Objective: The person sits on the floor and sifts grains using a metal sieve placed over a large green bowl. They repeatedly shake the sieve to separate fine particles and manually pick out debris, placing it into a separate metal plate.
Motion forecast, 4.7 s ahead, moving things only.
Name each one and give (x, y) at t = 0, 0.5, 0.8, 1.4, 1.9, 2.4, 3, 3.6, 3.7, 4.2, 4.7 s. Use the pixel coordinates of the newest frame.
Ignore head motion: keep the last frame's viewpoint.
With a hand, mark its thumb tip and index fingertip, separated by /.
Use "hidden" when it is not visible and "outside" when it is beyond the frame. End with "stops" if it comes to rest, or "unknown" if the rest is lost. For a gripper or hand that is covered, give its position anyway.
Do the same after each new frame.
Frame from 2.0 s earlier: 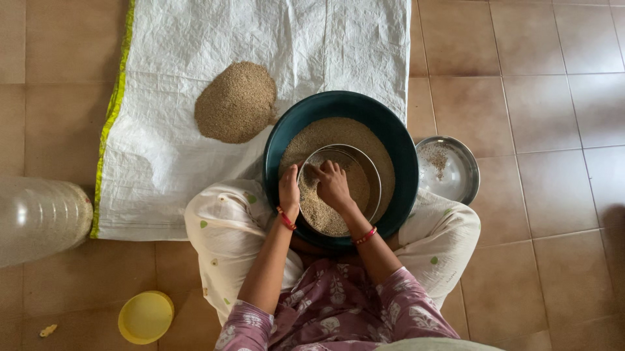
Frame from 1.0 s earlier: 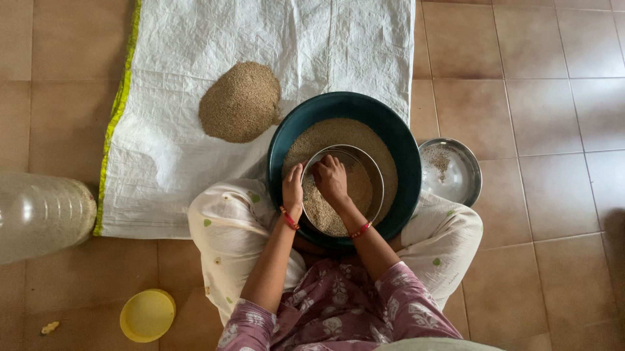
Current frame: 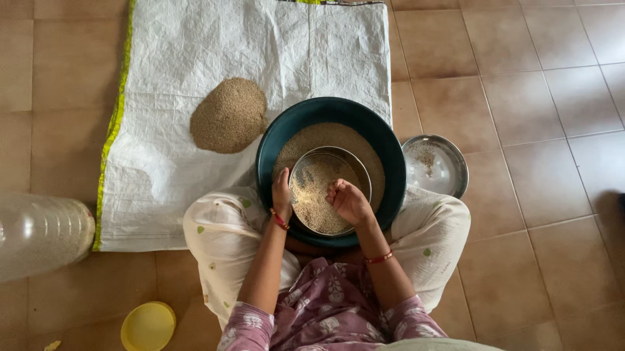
right hand: (342, 183)/(338, 187) (399, 168)/(388, 161) (445, 159)/(437, 153) (363, 176)/(360, 173) (318, 184)/(314, 170) (322, 182)/(308, 175) (314, 209)/(307, 198) (331, 184)/(325, 177) (334, 181)/(328, 169) (313, 180)/(301, 179) (330, 197)/(322, 195)

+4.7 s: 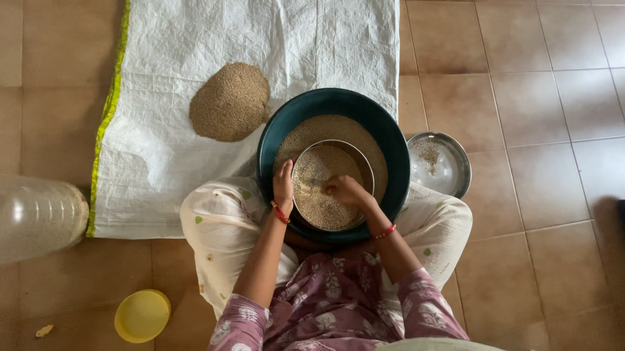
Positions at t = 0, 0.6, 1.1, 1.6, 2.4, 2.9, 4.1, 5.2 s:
right hand: (330, 189)/(321, 187) (329, 196)/(336, 182) (326, 194)/(321, 193) (330, 199)/(320, 194) (331, 198)/(329, 198) (345, 190)/(350, 175) (318, 203)/(315, 202) (307, 193)/(302, 192)

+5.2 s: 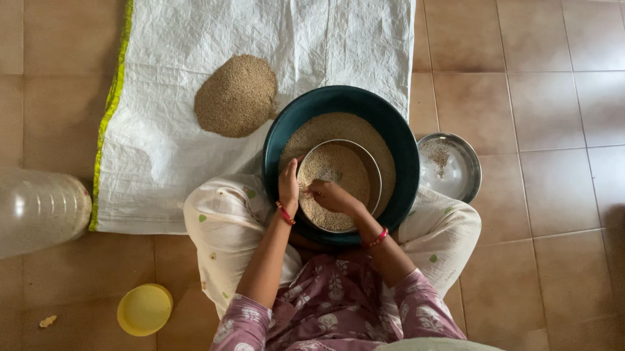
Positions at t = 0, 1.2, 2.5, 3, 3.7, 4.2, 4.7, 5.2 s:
left hand: (293, 161)/(295, 158) (293, 162)/(297, 157) (303, 174)/(305, 157) (307, 164)/(307, 157) (302, 161)/(304, 155) (298, 161)/(304, 156) stops
right hand: (313, 192)/(308, 190) (330, 189)/(322, 185) (342, 180)/(337, 168) (332, 170)/(328, 156) (343, 166)/(342, 162) (342, 184)/(344, 172) (344, 187)/(336, 181) (330, 182)/(322, 169)

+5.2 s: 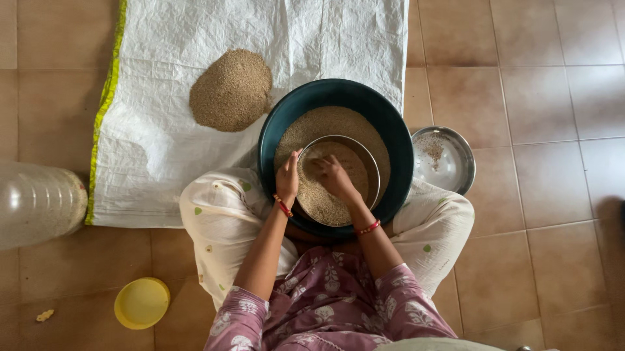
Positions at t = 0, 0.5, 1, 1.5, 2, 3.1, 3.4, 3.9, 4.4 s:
left hand: (293, 154)/(299, 149) (293, 154)/(301, 149) (289, 159)/(295, 146) (279, 162)/(318, 154) (301, 173)/(316, 149) (273, 161)/(318, 150) (271, 161)/(318, 149) (274, 162)/(314, 146) (276, 163)/(318, 150)
right hand: (326, 175)/(317, 162) (335, 178)/(338, 169) (336, 179)/(336, 174) (312, 188)/(311, 182) (331, 181)/(330, 176) (340, 178)/(334, 173) (317, 196)/(308, 186) (312, 192)/(312, 186) (314, 186)/(316, 181)

